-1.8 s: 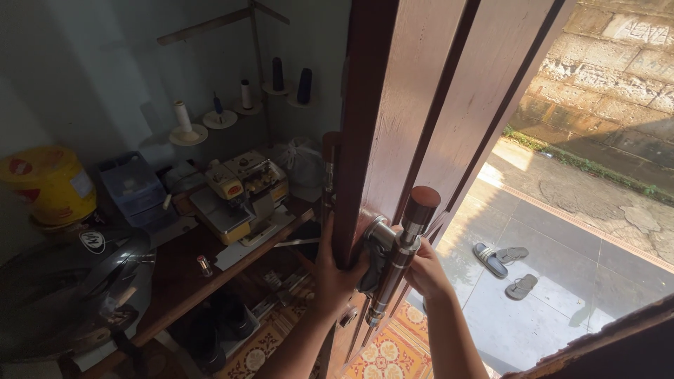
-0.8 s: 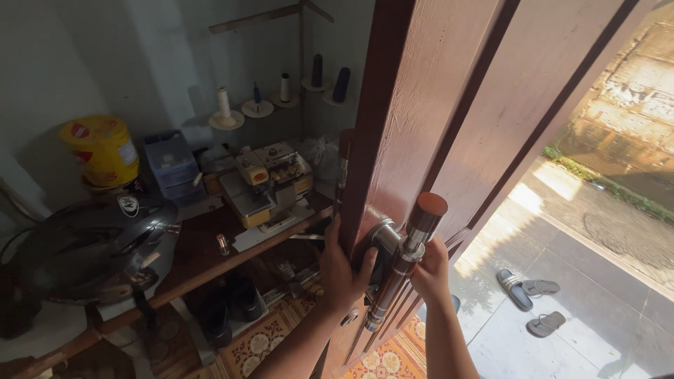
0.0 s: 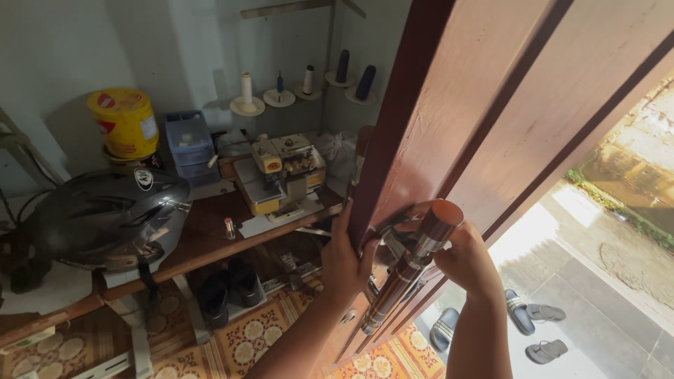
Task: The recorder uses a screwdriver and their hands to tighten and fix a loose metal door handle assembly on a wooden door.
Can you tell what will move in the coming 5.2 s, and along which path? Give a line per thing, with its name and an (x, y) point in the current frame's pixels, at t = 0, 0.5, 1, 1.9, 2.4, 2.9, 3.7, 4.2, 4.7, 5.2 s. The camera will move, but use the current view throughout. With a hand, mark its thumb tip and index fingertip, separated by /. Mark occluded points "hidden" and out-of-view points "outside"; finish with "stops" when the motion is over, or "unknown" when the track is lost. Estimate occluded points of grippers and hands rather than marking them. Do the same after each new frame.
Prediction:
dark grey cloth: (392, 240) (390, 249) (388, 258) (384, 266) (387, 259) (385, 263) (389, 265) (392, 259) (398, 263) (382, 258)
reddish-brown wooden door with bar handle: (463, 174) (464, 174) (465, 174) (466, 181) (475, 175) (484, 180) (484, 180) (484, 180) (490, 183) (493, 185)
left hand: (376, 238)/(348, 202) (379, 240)/(349, 204) (378, 240)/(347, 205) (377, 248)/(349, 207) (389, 268)/(379, 251) (394, 268)/(384, 255) (383, 251)/(378, 252) (394, 225)/(386, 225) (391, 229)/(386, 229) (393, 265)/(357, 219)
right hand: (422, 244)/(404, 226) (419, 240)/(418, 218) (411, 244)/(413, 228) (415, 249)/(421, 235) (416, 249)/(418, 237) (412, 257)/(414, 250) (411, 253)/(410, 249) (421, 241)/(424, 229) (397, 254)/(423, 232) (411, 242)/(429, 230)

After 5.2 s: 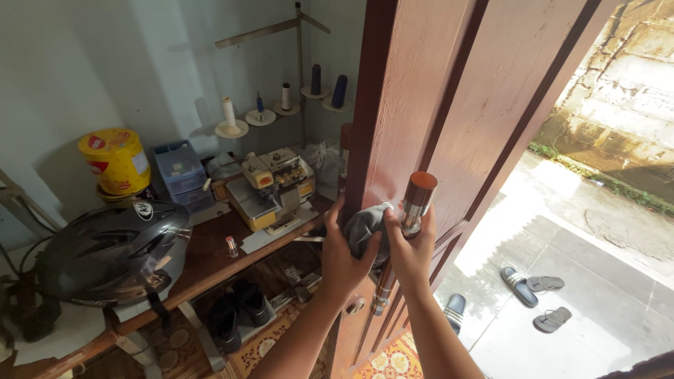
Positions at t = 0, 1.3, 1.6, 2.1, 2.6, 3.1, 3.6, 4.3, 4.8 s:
dark grey cloth: (368, 230) (366, 231) (365, 239) (367, 245) (367, 243) (369, 251) (376, 251) (369, 261) (368, 270)
reddish-brown wooden door with bar handle: (448, 149) (442, 147) (443, 149) (446, 152) (443, 149) (445, 147) (435, 149) stops
left hand: (378, 234)/(341, 199) (372, 227)/(346, 209) (374, 234)/(347, 223) (380, 239)/(345, 226) (380, 247)/(343, 226) (374, 259)/(343, 225) (360, 230)/(338, 205) stops
right hand: (390, 211)/(404, 199) (380, 238)/(411, 215) (406, 246)/(417, 219) (400, 237)/(394, 230) (401, 237)/(394, 238) (399, 243)/(400, 214) (432, 223)/(442, 213) (398, 235)/(404, 225) (381, 239)/(390, 226)

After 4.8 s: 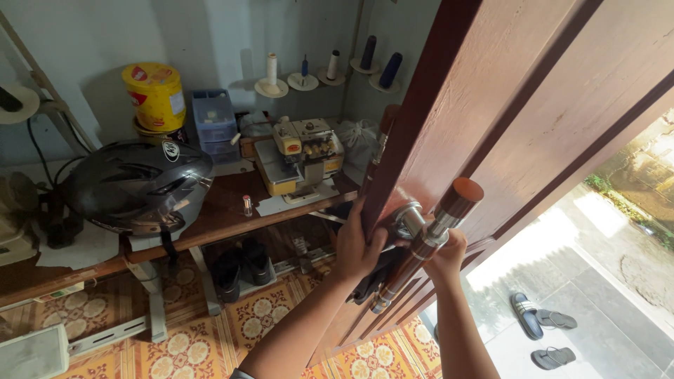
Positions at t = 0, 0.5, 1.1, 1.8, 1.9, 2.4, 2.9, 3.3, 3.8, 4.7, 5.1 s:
left hand: (383, 228)/(364, 195) (392, 226)/(368, 196) (394, 225)/(369, 197) (402, 226)/(375, 197) (405, 231)/(375, 195) (391, 225)/(369, 197) (390, 225)/(366, 197) (395, 224)/(369, 199) (395, 222)/(370, 198) (382, 224)/(364, 196) (381, 225)/(365, 199)
right hand: (403, 240)/(416, 229) (410, 237)/(416, 232) (403, 236)/(418, 226) (407, 234)/(419, 226) (411, 235)/(418, 228) (409, 236)/(416, 230) (437, 221)/(421, 217) (404, 224)/(418, 221) (412, 228)/(423, 227) (416, 233)/(424, 226) (395, 227)/(423, 210)

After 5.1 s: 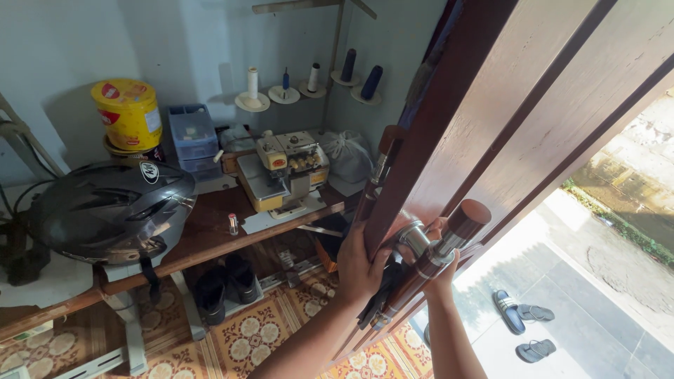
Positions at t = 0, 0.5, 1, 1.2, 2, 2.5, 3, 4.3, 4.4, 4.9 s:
dark grey cloth: (388, 282) (389, 281) (386, 291) (388, 294) (409, 281) (404, 272) (407, 272) (409, 276) (406, 277) (401, 283)
left hand: (389, 246)/(369, 220) (390, 243)/(369, 219) (407, 246)/(375, 221) (409, 245)/(376, 223) (395, 256)/(370, 227) (386, 255)/(372, 227) (389, 251)/(369, 228) (396, 256)/(394, 250) (394, 255)/(395, 251) (381, 249)/(389, 254)
right hand: (402, 247)/(428, 228) (419, 250)/(432, 239) (420, 248)/(429, 240) (412, 251)/(426, 239) (435, 245)/(449, 238) (433, 244)/(446, 240) (417, 256)/(435, 238) (434, 279)/(441, 244) (435, 282)/(441, 252) (434, 270)/(442, 256)

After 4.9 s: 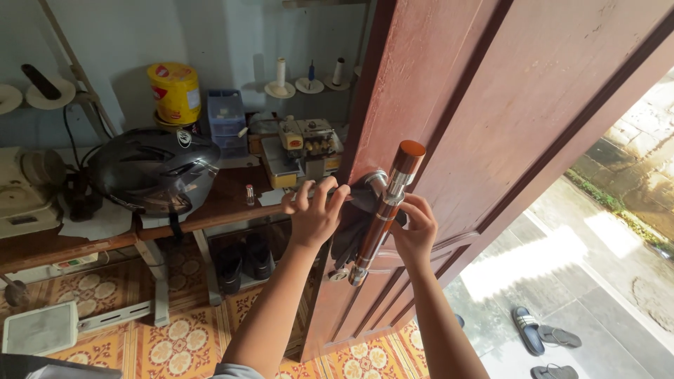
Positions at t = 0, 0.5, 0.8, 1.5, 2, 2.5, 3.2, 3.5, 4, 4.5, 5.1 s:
dark grey cloth: (354, 219) (353, 212) (349, 215) (328, 220) (326, 234) (320, 224) (326, 217) (328, 215) (329, 212) (328, 208) (323, 232)
reddish-brown wooden door with bar handle: (449, 135) (449, 135) (449, 135) (449, 135) (449, 135) (438, 139) (446, 142) (443, 145) (436, 143) (434, 140) (432, 137)
left hand: (338, 188)/(343, 190) (323, 186)/(324, 181) (321, 199)/(321, 195) (317, 212)/(311, 207) (320, 236)/(325, 221) (344, 176)/(344, 148) (341, 188)/(347, 174) (340, 191)/(349, 180) stops
right hand: (387, 215)/(392, 201) (390, 219)/(387, 205) (402, 219)/(406, 209) (328, 227)/(337, 216) (334, 218)/(348, 208) (345, 196)/(356, 176) (338, 199)/(350, 182) (337, 200)/(348, 186) (335, 200)/(353, 186) (334, 188)/(363, 182) (338, 213)/(350, 195)

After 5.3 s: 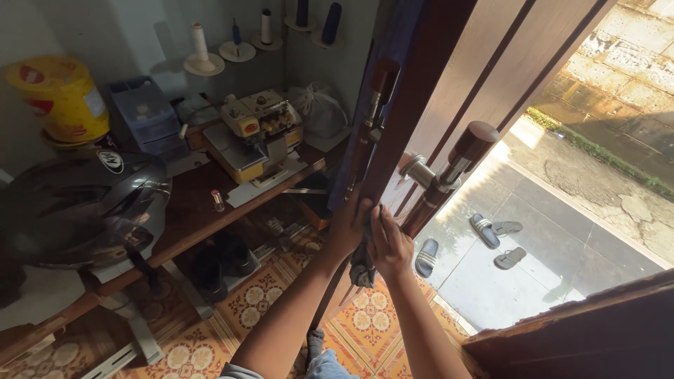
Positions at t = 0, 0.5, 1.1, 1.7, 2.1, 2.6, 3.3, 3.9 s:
dark grey cloth: (363, 255) (361, 246) (367, 241) (362, 248) (359, 251) (359, 257) (362, 234) (361, 227)
left hand: (367, 197)/(370, 183) (361, 208)/(361, 190) (365, 212)/(366, 204) (360, 213)/(359, 207) (348, 217)/(347, 214) (362, 223)/(356, 221) (374, 194)/(366, 190) (370, 180)/(364, 177)
right hand: (377, 229)/(376, 208) (381, 219)/(386, 192) (376, 226)/(384, 202) (376, 231)/(379, 210) (367, 236)/(377, 219) (367, 237)/(374, 220) (373, 210)/(389, 195) (373, 201)/(388, 183)

